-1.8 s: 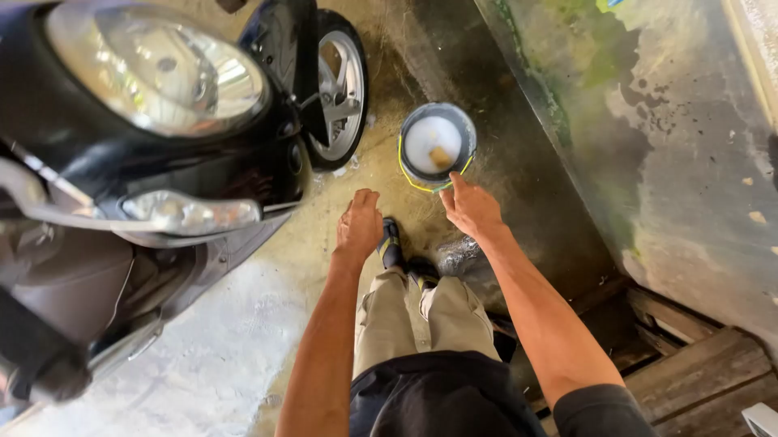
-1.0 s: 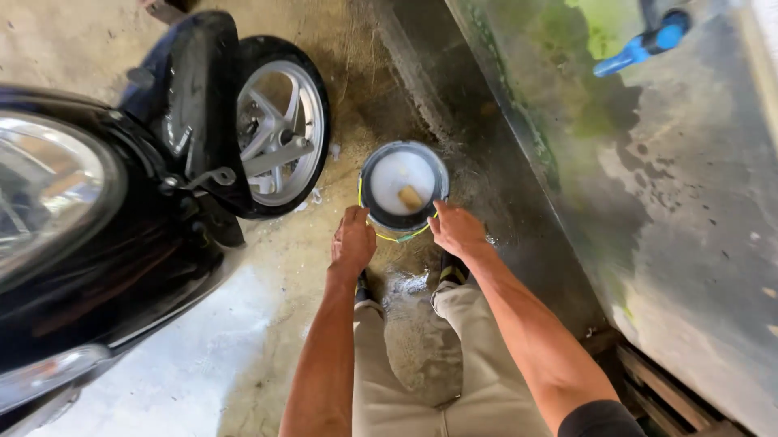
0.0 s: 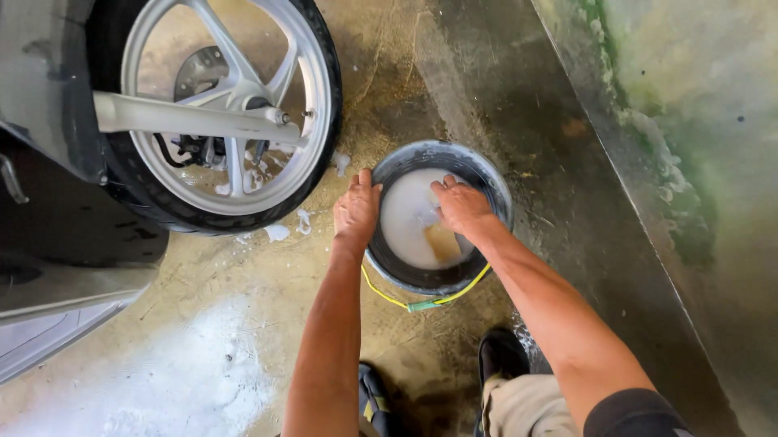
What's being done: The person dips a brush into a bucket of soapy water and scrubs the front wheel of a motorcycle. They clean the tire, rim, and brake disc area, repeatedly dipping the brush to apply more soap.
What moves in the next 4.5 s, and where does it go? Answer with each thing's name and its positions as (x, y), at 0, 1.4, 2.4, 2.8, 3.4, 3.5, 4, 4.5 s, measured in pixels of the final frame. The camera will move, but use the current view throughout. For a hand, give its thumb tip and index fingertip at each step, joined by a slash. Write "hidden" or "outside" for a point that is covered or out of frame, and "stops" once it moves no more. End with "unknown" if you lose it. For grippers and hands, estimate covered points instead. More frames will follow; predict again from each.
paintbrush with black-tipped wooden handle: hidden hidden (431, 182) (457, 179) (452, 150) (455, 147) (454, 96) (446, 73)
left hand: (378, 189)/(368, 179) (384, 171)/(373, 162) (405, 192)/(408, 175) (420, 200)/(415, 186) (419, 174)/(406, 147) (423, 171)/(410, 141) (424, 135)/(413, 106) (425, 119)/(408, 92)
right hand: (440, 211)/(437, 189) (453, 231)/(452, 219) (440, 203)/(440, 184) (469, 187)/(466, 161) (465, 160)/(460, 133) (474, 149)/(461, 130) (462, 99)/(456, 88) (449, 76)/(447, 68)

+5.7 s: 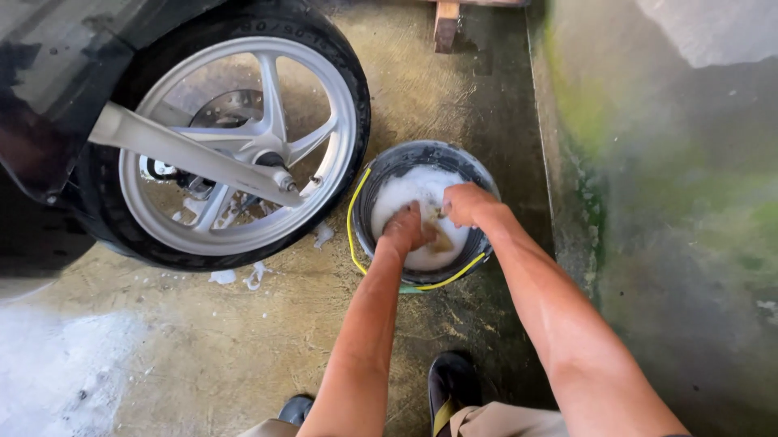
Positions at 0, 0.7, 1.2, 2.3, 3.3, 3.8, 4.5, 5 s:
yellow sponge: (434, 238) hidden hidden (409, 196) (141, 155) (222, 156) (228, 180) (238, 184)
paintbrush with black-tipped wooden handle: (439, 211) (434, 209) (431, 200) (424, 173) (296, 115) (319, 107) (288, 108) (298, 108)
left hand: (436, 236)/(415, 210) (395, 210)/(389, 196) (406, 215)/(399, 196) (405, 200)/(399, 179) (179, 136)/(149, 144) (249, 164)/(215, 168) (231, 179)/(240, 173) (261, 175)/(263, 186)
right hand: (451, 216)/(445, 213) (447, 210)/(445, 205) (444, 206)/(436, 203) (415, 182)/(428, 185) (303, 71)/(293, 100) (327, 73)/(317, 99) (295, 74)/(285, 93) (308, 69)/(301, 94)

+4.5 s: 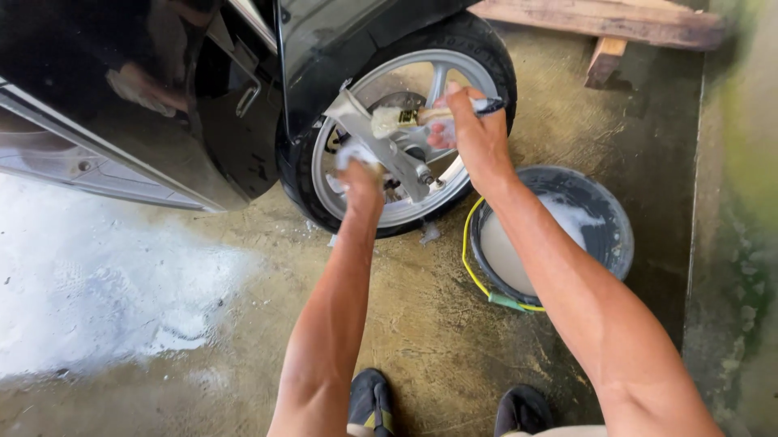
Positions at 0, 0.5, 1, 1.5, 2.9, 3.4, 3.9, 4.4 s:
yellow sponge: (361, 164) (370, 170) (346, 148) (353, 120) (453, 75) (414, 107) (489, 149) (547, 224)
paintbrush with black-tipped wooden handle: (435, 114) (443, 115) (440, 102) (443, 89) (519, 90) (487, 104) (573, 116) (616, 167)
left hand: (359, 163)/(366, 160) (384, 165)/(382, 175) (358, 177)/(342, 127) (369, 145)/(379, 111) (452, 92)/(462, 78) (418, 128)/(410, 116) (489, 130)/(475, 142) (547, 217)/(540, 198)
right hand: (452, 86)/(436, 100) (463, 83)/(449, 103) (460, 78)/(443, 92) (464, 68)/(447, 78) (538, 77)/(530, 87) (502, 81)/(488, 98) (602, 78)/(578, 106) (632, 131)/(624, 163)

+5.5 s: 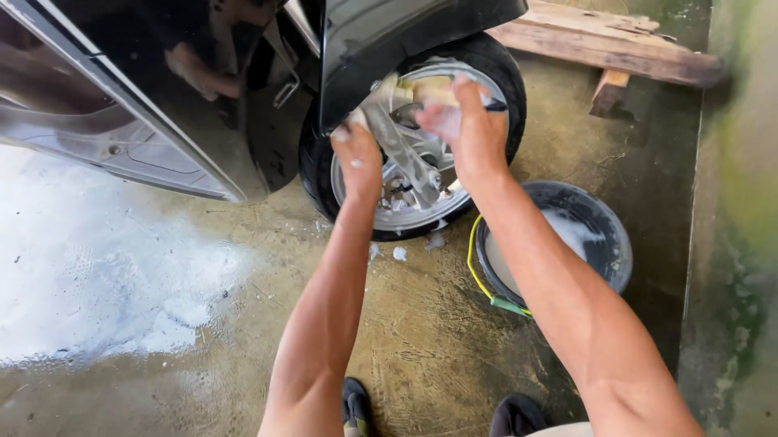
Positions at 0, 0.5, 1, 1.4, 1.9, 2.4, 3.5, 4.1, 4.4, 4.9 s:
paintbrush with black-tipped wooden handle: (440, 96) (425, 136) (441, 115) (460, 136) (484, 147) (482, 143) (497, 127) (474, 127) (471, 134) (467, 121)
left hand: (354, 115)/(357, 102) (370, 120)/(380, 120) (373, 119)/(374, 115) (416, 140)/(386, 120) (439, 151)/(427, 157) (448, 161)/(428, 169) (448, 168)/(439, 160) (447, 168)/(438, 160) (447, 165)/(437, 157) (355, 139)/(341, 118)
right hand: (457, 82)/(447, 91) (438, 115)/(429, 123) (460, 102)/(452, 107) (468, 127)/(460, 141) (486, 134)/(479, 153) (481, 133)/(480, 145) (493, 124)/(492, 128) (469, 122)/(467, 130) (466, 123)/(468, 132) (462, 115)/(461, 125)

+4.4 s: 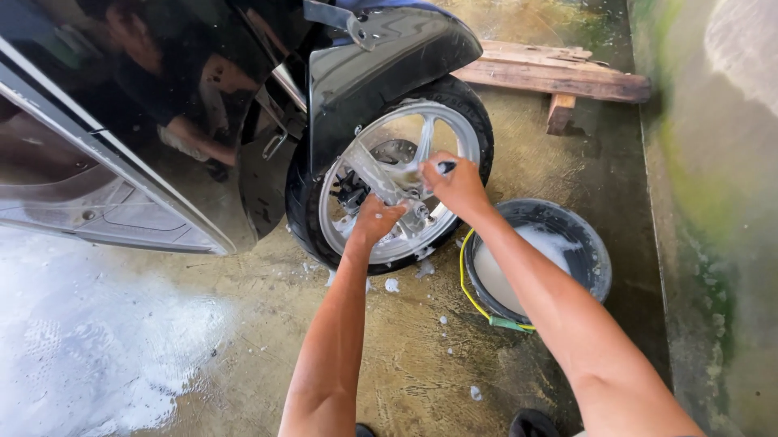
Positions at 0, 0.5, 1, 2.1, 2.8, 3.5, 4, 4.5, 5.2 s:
paintbrush with black-tipped wooden handle: (428, 171) (422, 160) (397, 198) (345, 220) (346, 220) (346, 254) (347, 198) (350, 229) (362, 215)
left hand: (410, 201)/(400, 195) (323, 184)/(308, 167) (316, 175)/(294, 155) (296, 171)/(291, 157) (301, 180)/(298, 162) (311, 175)/(296, 163) (297, 171)/(298, 168) (306, 183)/(297, 166) (308, 195)/(310, 196)
right hand: (422, 162)/(425, 169) (418, 155)/(418, 163) (402, 190)/(401, 197) (345, 240)/(335, 224) (356, 237)/(346, 223) (351, 255)/(345, 248) (348, 225)/(341, 213) (354, 238)/(348, 235) (363, 212)/(358, 212)

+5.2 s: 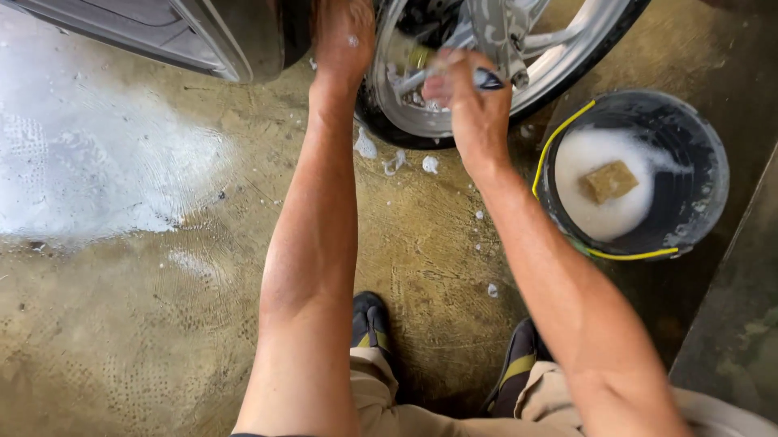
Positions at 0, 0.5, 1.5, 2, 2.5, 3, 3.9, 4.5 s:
paintbrush with black-tipped wooden handle: (445, 67) (437, 93) (466, 122) (474, 115) (480, 129) (460, 117) (496, 39) (481, 49)
left hand: (358, 6)/(360, 8) (368, 4)/outside outside outside (408, 76)/(367, 43) (395, 86)/(365, 48) (411, 12)/outside outside
right hand: (451, 62)/(438, 59) (450, 82)/(441, 76) (461, 122)/(459, 119) (469, 113)/(470, 108) (480, 130)/(480, 121) (458, 116)/(455, 106) (517, 59)/(498, 52) (509, 62)/(492, 51)

